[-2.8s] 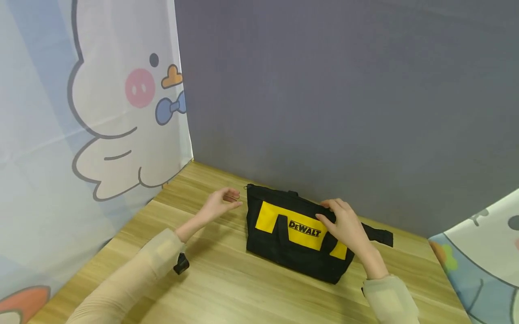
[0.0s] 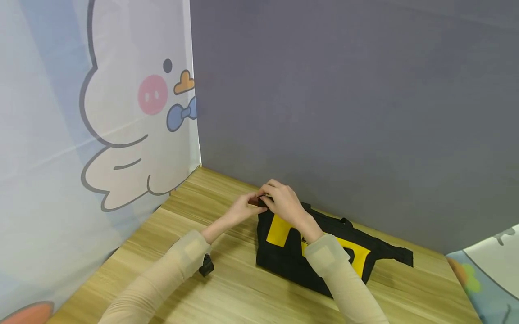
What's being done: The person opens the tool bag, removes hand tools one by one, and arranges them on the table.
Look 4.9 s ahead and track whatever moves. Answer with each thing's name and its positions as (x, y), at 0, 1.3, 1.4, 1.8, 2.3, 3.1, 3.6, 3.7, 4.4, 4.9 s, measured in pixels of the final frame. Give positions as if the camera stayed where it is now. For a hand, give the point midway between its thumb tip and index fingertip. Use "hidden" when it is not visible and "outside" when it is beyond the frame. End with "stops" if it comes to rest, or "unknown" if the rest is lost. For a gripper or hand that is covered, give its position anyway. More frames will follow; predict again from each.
right hand: (259, 200) (263, 199) (264, 198) (265, 198) (267, 198) (271, 200) (277, 202) (280, 203) (284, 206) (294, 210)

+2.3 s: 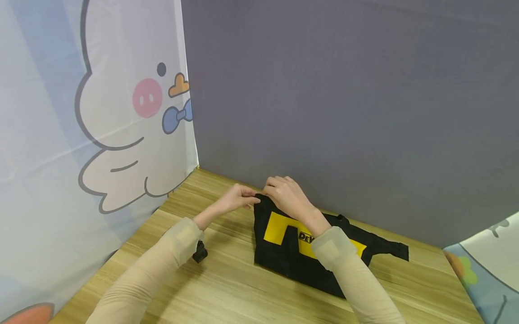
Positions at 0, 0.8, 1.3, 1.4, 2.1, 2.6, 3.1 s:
right hand: (263, 197) (266, 198) (273, 200) (275, 201) (279, 204) (289, 207) (297, 210)

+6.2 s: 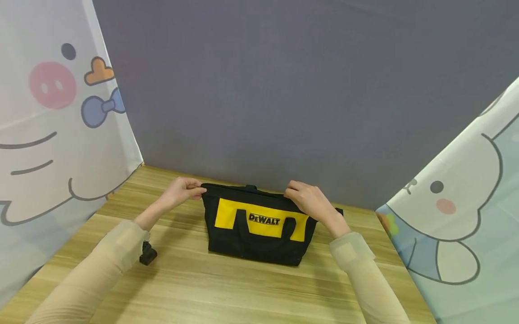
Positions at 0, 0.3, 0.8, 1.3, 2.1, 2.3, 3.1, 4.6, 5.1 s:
right hand: (285, 200) (286, 200) (289, 200) (297, 203) (309, 204) (314, 205) (320, 206) (336, 211) (342, 215)

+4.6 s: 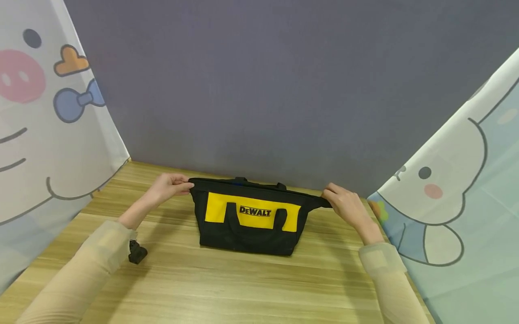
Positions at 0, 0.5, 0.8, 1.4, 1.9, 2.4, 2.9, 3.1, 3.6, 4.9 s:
left hand: (186, 186) (187, 186) (187, 186) (186, 184) (187, 174) (205, 181) (209, 182) (211, 181) (217, 177) (220, 189)
right hand: (326, 201) (333, 205) (332, 206) (334, 209) (309, 200) (272, 192) (262, 192) (261, 192) (261, 197) (256, 220)

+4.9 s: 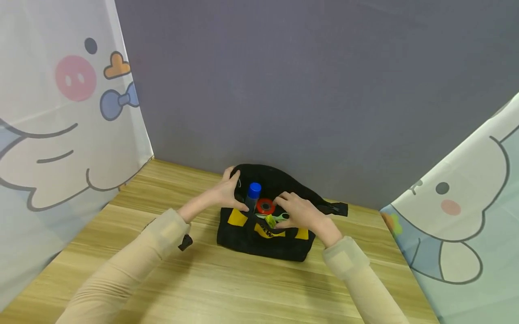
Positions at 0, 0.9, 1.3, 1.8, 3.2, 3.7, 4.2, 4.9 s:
left hand: (241, 189) (247, 189) (246, 194) (247, 195) (250, 200) stops
right hand: (274, 222) (272, 228) (270, 220) (268, 209) (263, 209) stops

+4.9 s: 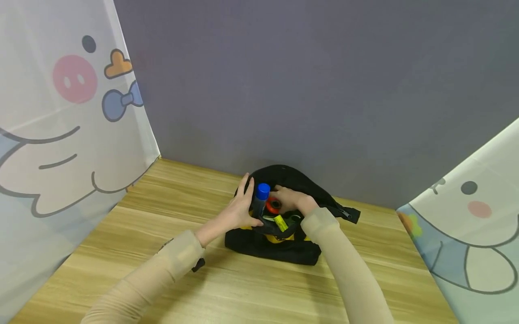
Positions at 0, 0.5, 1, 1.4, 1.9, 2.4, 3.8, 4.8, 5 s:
orange tape roll: (274, 205) (277, 205) (280, 203) (286, 203) (293, 208) (290, 225) (289, 278) (284, 286) (284, 286)
right hand: (270, 209) (274, 211) (276, 208) (283, 207) (288, 213) (286, 231) (284, 286) (280, 294) (280, 295)

